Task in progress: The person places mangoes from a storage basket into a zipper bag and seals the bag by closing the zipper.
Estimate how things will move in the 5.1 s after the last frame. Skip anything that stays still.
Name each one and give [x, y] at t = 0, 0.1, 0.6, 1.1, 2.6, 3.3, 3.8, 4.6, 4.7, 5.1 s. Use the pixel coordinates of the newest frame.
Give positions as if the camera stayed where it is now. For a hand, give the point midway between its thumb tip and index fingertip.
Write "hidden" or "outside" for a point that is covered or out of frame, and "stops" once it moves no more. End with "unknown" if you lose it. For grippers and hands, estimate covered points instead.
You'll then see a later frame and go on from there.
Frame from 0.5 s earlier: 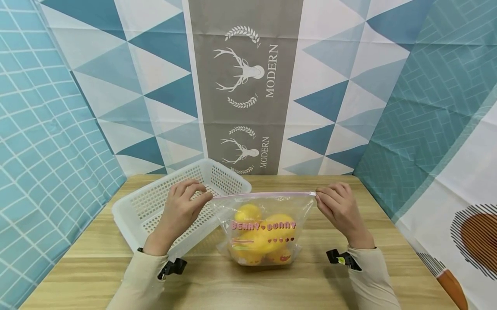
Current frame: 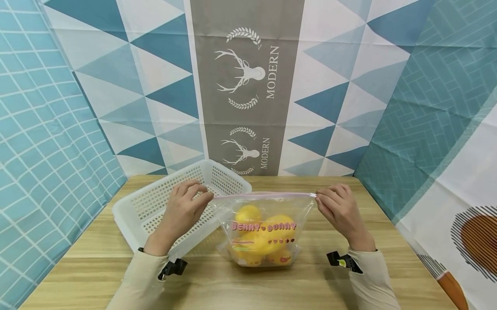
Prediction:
left hand: [206, 200] [207, 198] [220, 196] [248, 194] [299, 196] [307, 199] [306, 199] [303, 199] [301, 199] [296, 200]

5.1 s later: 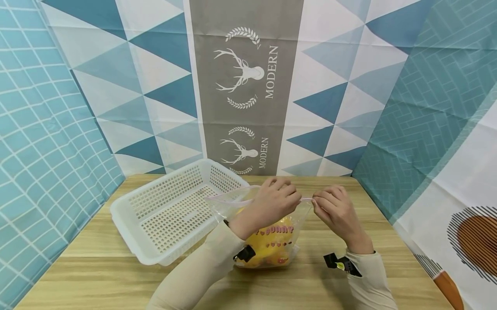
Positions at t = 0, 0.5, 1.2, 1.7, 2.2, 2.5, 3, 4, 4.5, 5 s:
left hand: [294, 200] [287, 200] [276, 199] [266, 200] [254, 200] [246, 198] [238, 197] [223, 196] [216, 195] [208, 194]

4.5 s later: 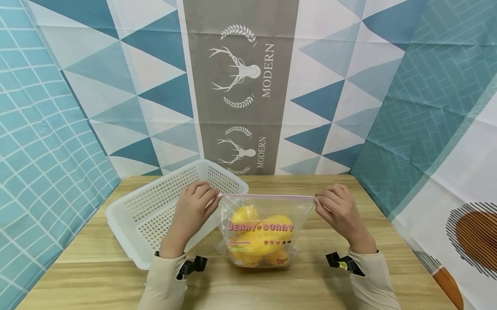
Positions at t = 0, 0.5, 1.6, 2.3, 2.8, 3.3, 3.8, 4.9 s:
clear zipper bag of mangoes: [261, 229] [261, 228] [261, 228] [261, 228] [261, 227] [261, 227] [261, 227] [275, 244]
right hand: [312, 203] [312, 202] [312, 203] [312, 202] [312, 199] [312, 197] [313, 197] [332, 205]

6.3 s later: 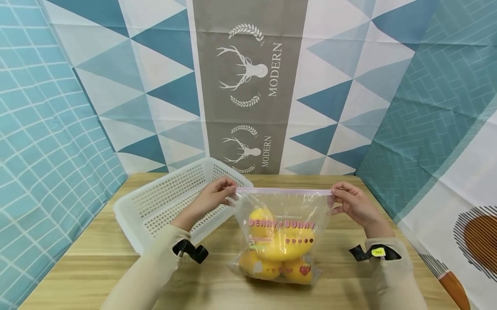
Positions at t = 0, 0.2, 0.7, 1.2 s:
right hand: [331, 193] [329, 191] [320, 184] unknown

